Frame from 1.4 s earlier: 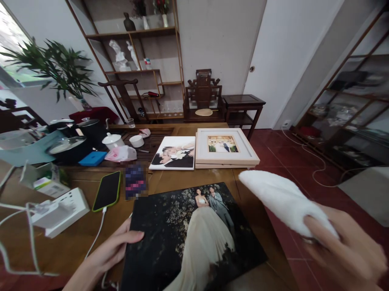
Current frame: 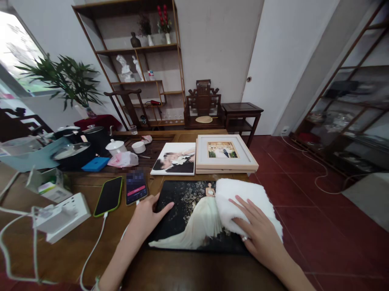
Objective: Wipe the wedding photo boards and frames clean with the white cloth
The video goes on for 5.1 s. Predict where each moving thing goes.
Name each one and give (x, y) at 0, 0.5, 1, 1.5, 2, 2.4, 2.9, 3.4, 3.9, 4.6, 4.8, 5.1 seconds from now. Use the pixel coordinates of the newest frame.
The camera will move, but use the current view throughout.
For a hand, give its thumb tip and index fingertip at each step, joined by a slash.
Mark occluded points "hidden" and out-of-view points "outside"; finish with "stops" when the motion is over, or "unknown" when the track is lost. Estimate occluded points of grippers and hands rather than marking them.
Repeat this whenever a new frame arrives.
white cloth: (246, 206) (245, 205) (234, 192) (236, 195) (224, 184) (227, 185) (245, 262) (231, 192) (231, 210) (233, 258) (225, 217) (226, 187)
left hand: (172, 203)/(167, 199) (176, 218)/(178, 200) (175, 219)/(175, 200) (177, 221)/(175, 200) (177, 221)/(174, 200) (174, 217)/(175, 200) stops
right hand: (252, 235)/(230, 223) (252, 232)/(235, 223) (242, 213)/(225, 208) (241, 214)/(225, 205) (231, 196)/(215, 192) (227, 202)/(213, 194) outside (228, 208)/(217, 203) (236, 235)/(222, 230) outside (228, 247)/(213, 238) (218, 198)/(212, 192)

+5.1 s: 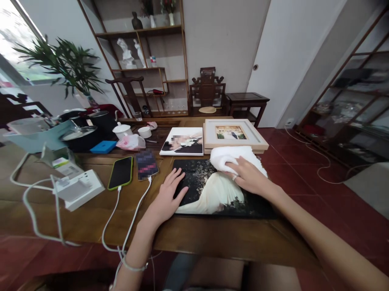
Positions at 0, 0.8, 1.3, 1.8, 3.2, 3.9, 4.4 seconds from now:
white cloth: (237, 161) (227, 161) (224, 214) (212, 169) (220, 168) (232, 207) (207, 168)
left hand: (186, 187)/(186, 175) (185, 186)/(185, 173) (181, 185)/(183, 173) stops
right hand: (228, 171)/(222, 168) (215, 173)/(211, 169) (220, 256)/(207, 248) (203, 187)/(194, 182) (211, 183)/(204, 177) (217, 236)/(210, 226) (194, 183)/(187, 176)

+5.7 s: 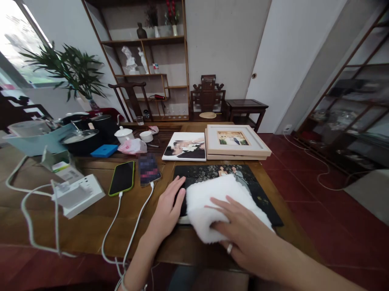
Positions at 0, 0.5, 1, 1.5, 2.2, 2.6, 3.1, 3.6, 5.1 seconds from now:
white cloth: (222, 206) (204, 167) (236, 167) (257, 226) (248, 171) (262, 227) (241, 166) (246, 226) (220, 173)
left hand: (184, 189)/(187, 178) (191, 200)/(193, 187) (191, 199)/(194, 186) (190, 196)/(189, 181) stops
right hand: (222, 237)/(206, 228) (193, 177)/(188, 178) (231, 177)/(226, 175) (271, 268)/(245, 256) (243, 183)/(236, 182) (278, 271)/(257, 264) (235, 176)/(229, 174) (248, 273)/(232, 263) (208, 188)/(200, 182)

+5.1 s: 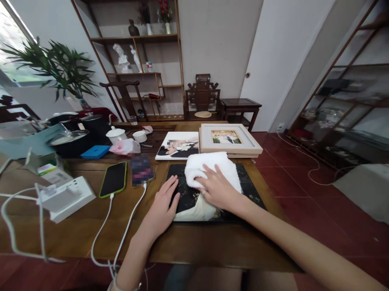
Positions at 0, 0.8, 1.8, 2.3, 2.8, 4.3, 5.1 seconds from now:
white cloth: (212, 171) (205, 167) (230, 172) (197, 202) (220, 175) (247, 209) (251, 206)
left hand: (179, 193)/(182, 180) (176, 192)/(180, 180) (175, 193)/(179, 180) (166, 187)/(172, 173) (182, 196)/(185, 185) (184, 198)/(187, 188) (181, 195)/(185, 183)
right hand: (201, 187)/(194, 181) (193, 183)/(190, 180) (216, 185)/(211, 182) (185, 238)/(177, 230) (208, 184)/(204, 184) (248, 241)/(240, 239) (251, 234)/(240, 233)

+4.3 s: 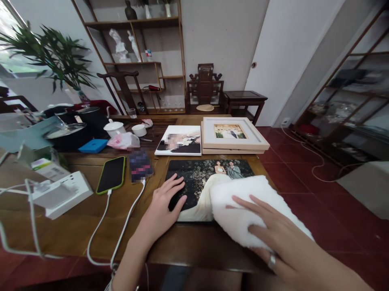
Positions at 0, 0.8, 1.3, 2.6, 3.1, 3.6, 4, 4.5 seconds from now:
white cloth: (252, 210) (258, 208) (241, 181) (238, 162) (257, 222) (232, 164) (231, 193) (221, 172)
left hand: (185, 197)/(187, 186) (181, 193)/(185, 181) stops
right hand: (254, 246)/(245, 243) (256, 238)/(244, 236) (236, 199)/(229, 197) (227, 171)/(226, 172) (261, 257)/(250, 258) (220, 173)/(220, 177) (221, 220)/(210, 215) (206, 183)/(203, 183)

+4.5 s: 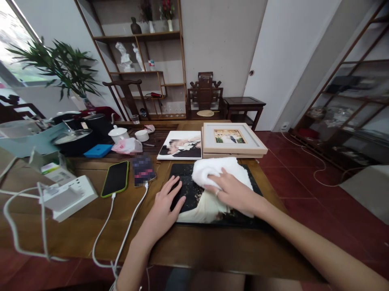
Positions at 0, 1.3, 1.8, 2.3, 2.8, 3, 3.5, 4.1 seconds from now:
white cloth: (221, 175) (208, 177) (229, 196) (240, 175) (200, 218) (216, 215) (205, 165) (229, 168)
left hand: (183, 196)/(184, 183) (177, 193)/(183, 182) (175, 195)/(183, 183) (174, 196)/(183, 183) (170, 192)/(176, 175) (181, 197)/(185, 183) (185, 201)/(190, 189) (184, 200)/(189, 189)
right hand: (206, 186)/(204, 186) (196, 195)/(190, 191) (223, 219)/(211, 213) (227, 186)/(223, 185) (196, 271)/(183, 260) (219, 252)/(204, 250) (192, 176)/(192, 179) (221, 178)/(219, 176)

